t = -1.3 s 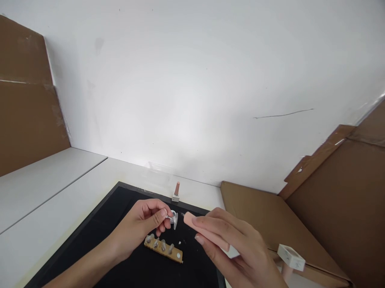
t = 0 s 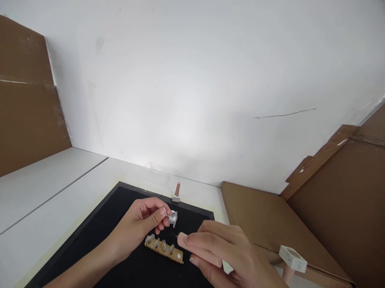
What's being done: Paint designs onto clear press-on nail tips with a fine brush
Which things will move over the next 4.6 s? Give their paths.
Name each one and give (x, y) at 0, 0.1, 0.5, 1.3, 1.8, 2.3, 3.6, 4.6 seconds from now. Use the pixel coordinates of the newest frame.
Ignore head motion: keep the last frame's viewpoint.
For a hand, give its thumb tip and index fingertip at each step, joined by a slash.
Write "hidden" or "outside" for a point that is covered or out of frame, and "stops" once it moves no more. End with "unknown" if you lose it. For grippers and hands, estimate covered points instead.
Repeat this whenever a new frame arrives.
pink-handled nail polish brush: (199, 250) (199, 241) (196, 247) (202, 246) (204, 239) (201, 256) (201, 250) (200, 237)
right hand: (198, 250)/(182, 248) (198, 240)/(182, 236) (196, 247)/(179, 243) (199, 245)/(181, 240) (201, 239)/(186, 229) (197, 246)/(183, 247) (198, 245)/(184, 243) (195, 236)/(178, 231)

